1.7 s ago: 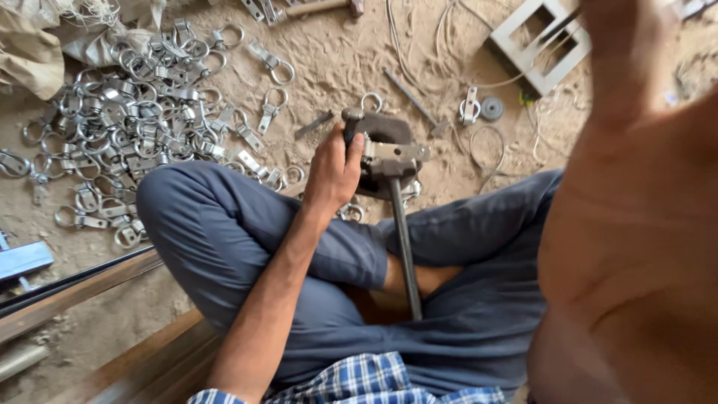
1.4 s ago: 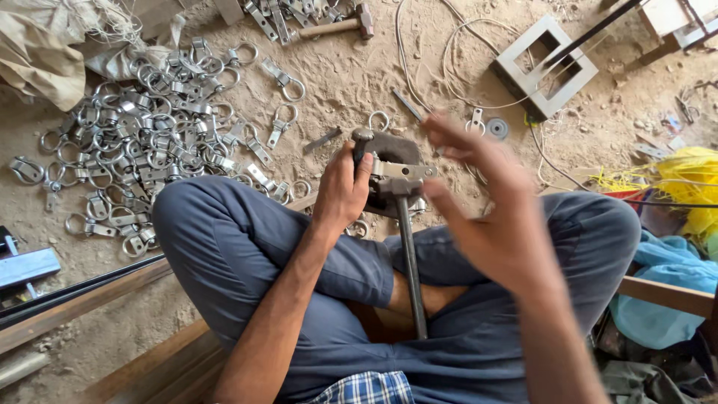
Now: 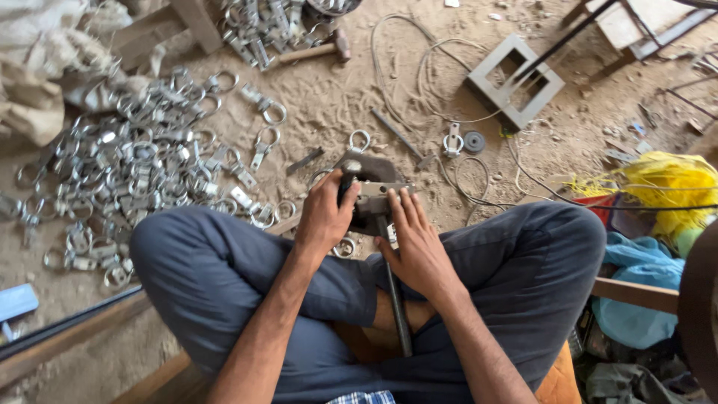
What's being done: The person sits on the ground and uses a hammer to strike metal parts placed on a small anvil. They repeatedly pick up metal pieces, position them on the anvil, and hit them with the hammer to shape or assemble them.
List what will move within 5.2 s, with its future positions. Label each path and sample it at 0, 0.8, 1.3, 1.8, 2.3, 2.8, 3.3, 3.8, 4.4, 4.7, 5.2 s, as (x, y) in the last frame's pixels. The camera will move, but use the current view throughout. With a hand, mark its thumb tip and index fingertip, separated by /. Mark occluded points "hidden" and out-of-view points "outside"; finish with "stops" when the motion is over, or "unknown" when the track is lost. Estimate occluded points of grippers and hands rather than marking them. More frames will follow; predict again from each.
steel punch: (348, 180) (384, 198) (379, 189) (386, 205) (396, 220) (394, 230) (386, 224) (385, 223) (384, 223) (385, 222) (382, 212)
left hand: (355, 183)/(349, 182) (378, 207)/(380, 189) (379, 198)/(372, 184) (388, 215)/(379, 197) (396, 229)/(391, 208) (392, 236)/(390, 214) (389, 231)/(385, 214) (387, 229)/(383, 213) (387, 230)/(384, 212) (387, 230)/(384, 213) (386, 226)/(384, 202)
right hand: (377, 238)/(394, 190) (388, 211)/(397, 189) (384, 217)/(389, 196) (388, 223)/(392, 214) (389, 219)/(400, 213) (382, 228)/(394, 217) (383, 230)/(391, 202) (382, 230)/(386, 197) (384, 231)/(385, 197) (384, 230)/(387, 197) (424, 215)/(423, 180)

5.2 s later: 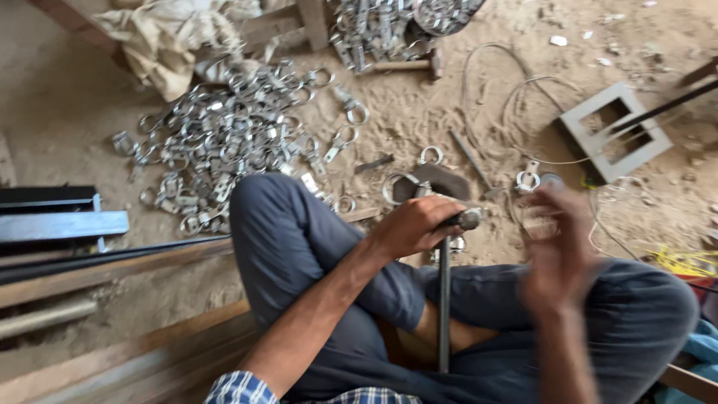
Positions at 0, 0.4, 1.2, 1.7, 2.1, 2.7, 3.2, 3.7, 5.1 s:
hammer with dark metal handle: (444, 292) (444, 292) (444, 292) (440, 279) (526, 287) (526, 285) (530, 283) (532, 283) (503, 251)
steel punch: (458, 219) (479, 219) (449, 191) (409, 166) (423, 180) (436, 184) (439, 186) (439, 186) (473, 213)
left hand: (459, 234)/(462, 210) (475, 235)/(477, 209) (450, 210)/(452, 192) (433, 181)/(431, 170) (447, 193)/(445, 182) (459, 196)/(454, 185) (461, 199)/(458, 189) (463, 200)/(459, 188) (475, 225)/(475, 206)
right hand: (510, 228)/(519, 193) (415, 242)/(415, 212) (453, 235)/(458, 223) (430, 258)/(460, 235) (519, 266)/(526, 244) (558, 263)/(534, 234) (562, 262)/(540, 231) (566, 263)/(545, 232) (487, 255)/(491, 249)

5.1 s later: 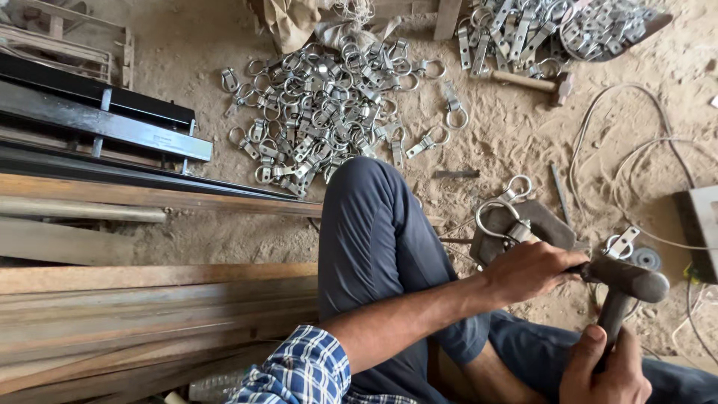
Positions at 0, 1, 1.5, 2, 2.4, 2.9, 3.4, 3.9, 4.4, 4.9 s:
hammer with dark metal handle: (609, 325) (641, 358) (659, 377) (601, 362) (599, 361) (600, 360) (601, 360) (602, 360) (603, 360) (610, 355)
right hand: (596, 324)/(597, 318) (649, 350)/(616, 348) (661, 382)/(618, 381) (603, 366)/(574, 363) (602, 363)/(572, 359) (603, 362)/(574, 359) (604, 361)/(575, 360) (604, 361)/(576, 360) (629, 372)/(581, 361) (606, 364)/(579, 363)

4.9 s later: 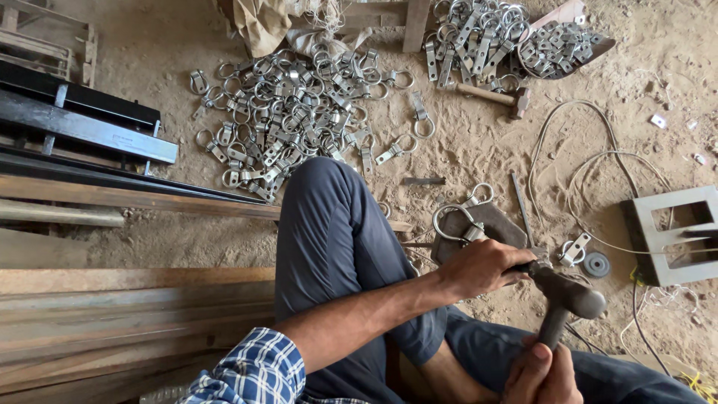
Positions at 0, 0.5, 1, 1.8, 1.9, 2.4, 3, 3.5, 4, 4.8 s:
hammer with dark metal handle: (550, 337) (542, 328) (538, 329) outside outside (565, 392) (556, 379) (559, 376) (565, 376) (564, 357)
steel punch: (530, 267) (524, 266) (522, 266) (516, 268) (517, 265) (502, 240) (504, 232) (507, 233) (517, 239) (525, 252)
left hand: (526, 282)/(534, 258) (526, 280)/(537, 260) (524, 280)/(535, 259) (515, 277)/(523, 263) (513, 275)/(521, 261) (524, 253)/(519, 239) (527, 249)/(524, 238) (533, 252)/(528, 240) (537, 257)/(533, 242) (528, 269)/(530, 240)
right hand: (547, 345)/(526, 347) (535, 331)/(522, 335) (532, 331)/(519, 335) outside/(669, 401) (621, 369)/(615, 365) (587, 385)/(547, 374) (578, 366)/(543, 360) (583, 363)/(545, 358) (588, 364)/(550, 358) (581, 368)/(546, 360)

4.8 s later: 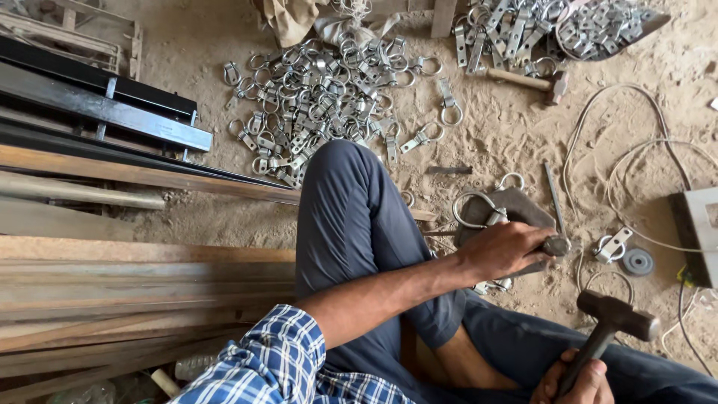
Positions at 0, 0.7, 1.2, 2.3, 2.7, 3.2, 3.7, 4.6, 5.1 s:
hammer with dark metal handle: (586, 357) (603, 330) (577, 313) (570, 310) (571, 313) (565, 316) (565, 367) (571, 353) outside
steel punch: (549, 245) (561, 259) (556, 257) (551, 255) (550, 255) (541, 251) (517, 216) (528, 228) (541, 252)
left hand: (550, 262)/(555, 232) (555, 270)/(565, 249) (556, 272)/(565, 251) (547, 264)/(558, 248) (547, 268)/(555, 250) (541, 264)/(551, 245) (541, 233)/(543, 223) (542, 245)/(543, 234) (537, 261)/(546, 243)
right hand: (603, 368)/(566, 358) (597, 341)/(568, 345) (571, 321)/(554, 330) (556, 316)/(559, 323) (558, 316)/(557, 323) (560, 323)/(544, 328) (588, 356)/(555, 348) (592, 341)/(555, 334) outside

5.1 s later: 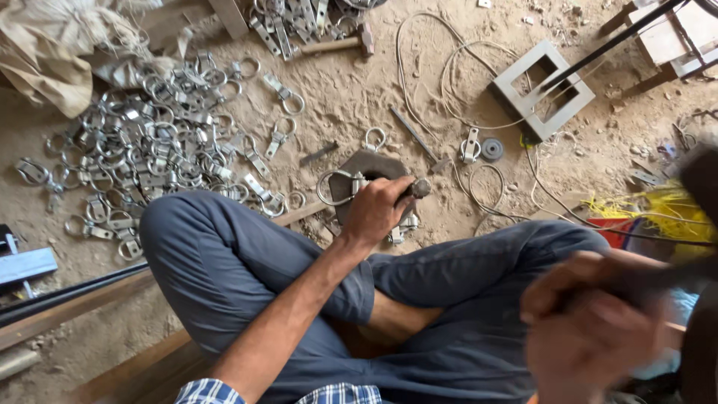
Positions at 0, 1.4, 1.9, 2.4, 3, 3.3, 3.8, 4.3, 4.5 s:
hammer with dark metal handle: (656, 281) (485, 285) (504, 259) stops
steel punch: (414, 191) (375, 174) (411, 177) (415, 188) (412, 181) (412, 182) (414, 182) stops
left hand: (416, 200)/(414, 181) (398, 179)/(394, 168) (414, 190)/(410, 166) (418, 196)/(415, 176) (416, 195)/(410, 168) (416, 189)/(412, 169) stops
right hand: (580, 285)/(556, 275) (494, 267)/(468, 279) (509, 265)/(488, 270) (511, 260)/(492, 266) (512, 266)/(491, 272) stops

